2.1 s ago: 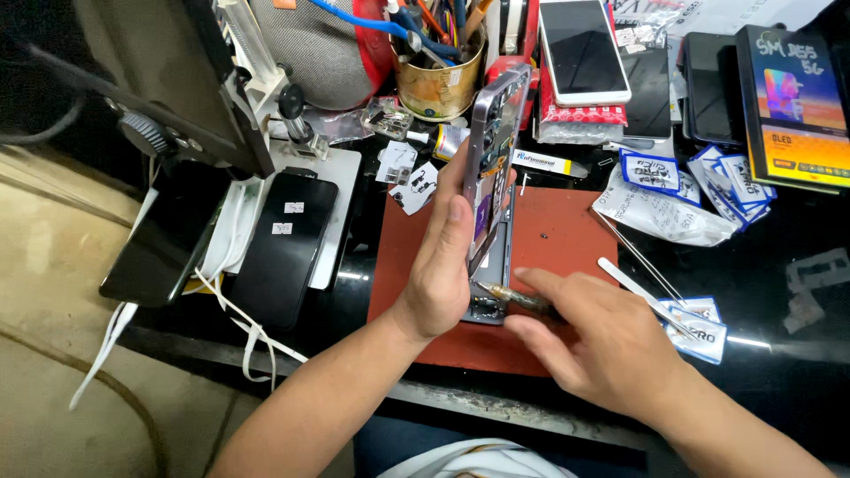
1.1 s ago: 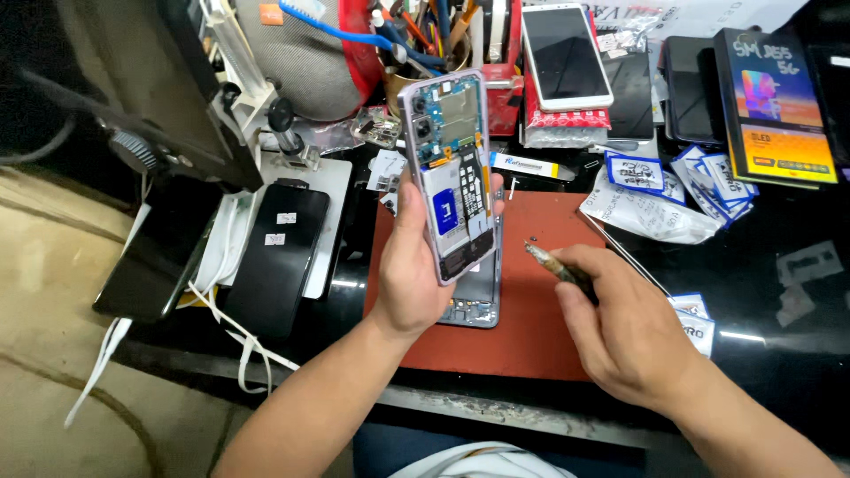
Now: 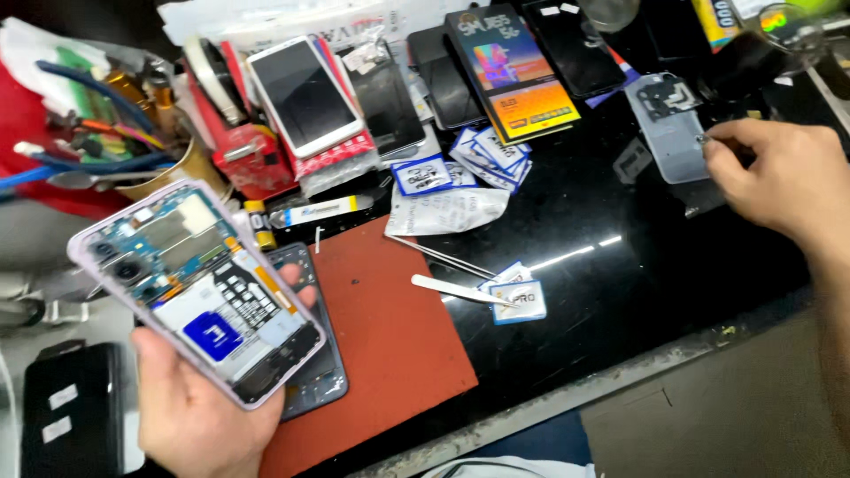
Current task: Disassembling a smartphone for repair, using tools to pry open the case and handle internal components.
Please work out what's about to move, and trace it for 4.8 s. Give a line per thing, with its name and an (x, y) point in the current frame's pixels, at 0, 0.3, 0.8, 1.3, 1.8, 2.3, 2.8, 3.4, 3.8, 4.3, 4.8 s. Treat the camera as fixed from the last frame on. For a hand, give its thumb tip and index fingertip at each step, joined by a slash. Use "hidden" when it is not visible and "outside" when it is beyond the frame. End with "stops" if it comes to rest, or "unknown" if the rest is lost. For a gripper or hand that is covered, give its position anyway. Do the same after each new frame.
opened lilac smartphone: (199, 292) (201, 288) (196, 290) (192, 293) (204, 296) (174, 295) (175, 299) (213, 303) (215, 303) (221, 301) (223, 299)
long metal tweezers: (442, 256) (442, 256) (442, 256) (442, 256) (442, 256) (442, 256) (432, 247) (426, 324) (425, 338) (422, 307) (409, 281)
black loudspeaker module: (276, 364) (280, 357) (279, 359) (262, 360) (265, 371) (245, 364) (248, 364) (269, 386) stops
left hand: (139, 331)/(195, 242) (144, 326)/(204, 241) (142, 327)/(201, 241) (120, 327)/(204, 242) (116, 334)/(216, 247) (94, 338)/(177, 247) (101, 338)/(184, 245) (138, 339)/(244, 252) (141, 338)/(248, 254) (145, 332)/(250, 252) (146, 325)/(249, 251)
right hand: (710, 148)/(711, 143) (701, 153)/(705, 147) (682, 150)/(695, 151) (597, 152)/(603, 158) (380, 291)/(356, 273) (426, 210)/(427, 191) (455, 271)/(457, 259) (396, 345)/(403, 321) (386, 357)/(397, 336) (393, 330)/(406, 310) (395, 305)/(403, 283)

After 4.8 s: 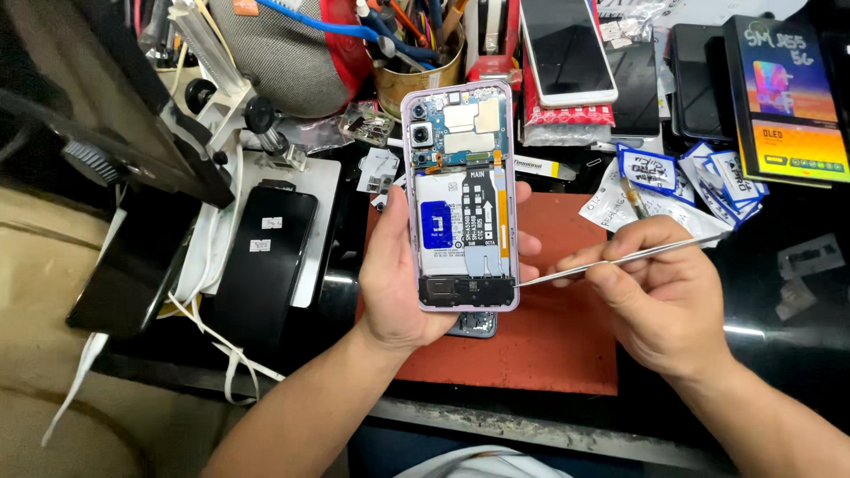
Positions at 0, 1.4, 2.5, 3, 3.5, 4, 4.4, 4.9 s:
long metal tweezers: (624, 259) (607, 250) (650, 299) (642, 282) (611, 259) (604, 250) (642, 272) (574, 252)
black loudspeaker module: (467, 291) (468, 290) (469, 286) (469, 289) (466, 291) (469, 289) (473, 274) (500, 274)
left hand: (399, 189)/(497, 165) (403, 189)/(501, 172) (402, 193)/(491, 162) (400, 194)/(494, 165) (400, 191)/(498, 170) (395, 191)/(498, 166) (391, 196)/(478, 152) (408, 205)/(493, 155)
right hand: (597, 275)/(615, 258) (589, 268)/(598, 252) (598, 299)/(626, 286) (597, 291)/(625, 279) (590, 273)/(599, 260) (592, 264)/(597, 251) (610, 279)/(624, 263) (556, 270)/(534, 269)

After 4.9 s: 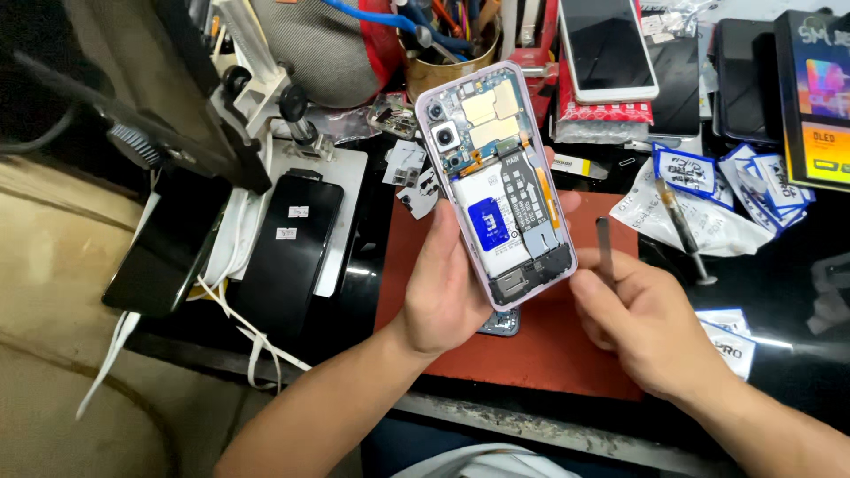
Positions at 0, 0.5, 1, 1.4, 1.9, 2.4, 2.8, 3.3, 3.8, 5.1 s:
opened lilac smartphone: (497, 186) (609, 287) (549, 313) (554, 313) (551, 313) (548, 309) (549, 306) (555, 305) (548, 314) (547, 316)
long metal tweezers: (606, 255) (741, 141) (721, 165) (826, 242) (768, 297) (770, 317) (762, 317) (716, 341) (745, 281) (737, 303)
black loudspeaker module: (531, 275) (721, 243) (573, 228) (569, 240) (566, 236) (563, 233) (563, 231) (567, 232) (559, 232) (554, 230)
left hand: (442, 201)/(529, 152) (432, 199)/(562, 247) (519, 229)/(601, 234) (536, 232)/(595, 212) (527, 228)/(591, 212) (526, 224)/(588, 210) (529, 226)/(588, 208) (537, 230)/(588, 208) (512, 223)/(587, 206) (506, 225)/(583, 205)
right hand: (586, 272)/(562, 271) (698, 179)/(672, 209) (730, 140)/(683, 146) (775, 242)/(769, 224) (719, 278)/(718, 258) (696, 284)/(733, 279) (690, 282)/(718, 282) (652, 291)/(682, 297) (693, 272)/(715, 266) (679, 280)/(714, 280)

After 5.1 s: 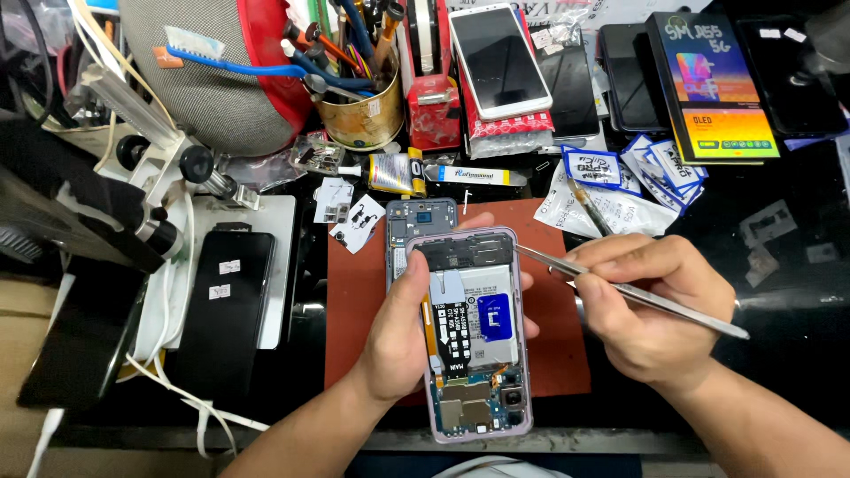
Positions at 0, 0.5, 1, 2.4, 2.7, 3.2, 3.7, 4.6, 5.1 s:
opened lilac smartphone: (471, 335) (470, 331) (469, 329) (461, 329) (465, 328) (485, 351) (484, 348) (465, 325) (458, 336)
long metal tweezers: (632, 292) (626, 265) (640, 291) (673, 236) (703, 326) (564, 291) (552, 301) (608, 276) (599, 320)
black loudspeaker module: (465, 251) (466, 248) (466, 249) (459, 242) (463, 242) (492, 266) (488, 262) (455, 239) (450, 251)
left hand: (415, 255)/(491, 221) (411, 249)/(486, 214) (410, 248)/(487, 215) (411, 237)/(503, 221) (411, 238)/(497, 212) (454, 261)/(528, 278) (449, 257)/(506, 226) (458, 264)/(441, 210) (463, 270)/(443, 236)
right hand: (582, 279)/(612, 274) (588, 260)/(604, 257) (591, 278)/(613, 269) (641, 235)/(642, 231) (649, 274)/(595, 261) (524, 284)/(508, 245) (544, 258)/(519, 234) (536, 272)/(546, 262) (518, 288)/(528, 292)

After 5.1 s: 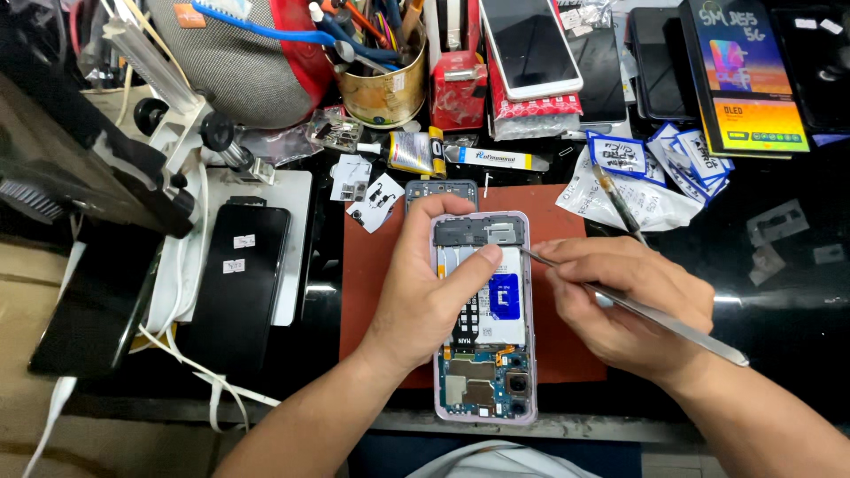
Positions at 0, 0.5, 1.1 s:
opened lilac smartphone: (483, 319) (483, 328) (490, 340)
long metal tweezers: (635, 307) (627, 347) (673, 314)
black loudspeaker module: (478, 232) (483, 237) (494, 240)
left hand: (492, 252)/(471, 217) (499, 256)/(485, 224) (500, 252)/(506, 231)
right hand: (549, 272)/(560, 277) (556, 302)/(555, 290) (636, 276)/(600, 257)

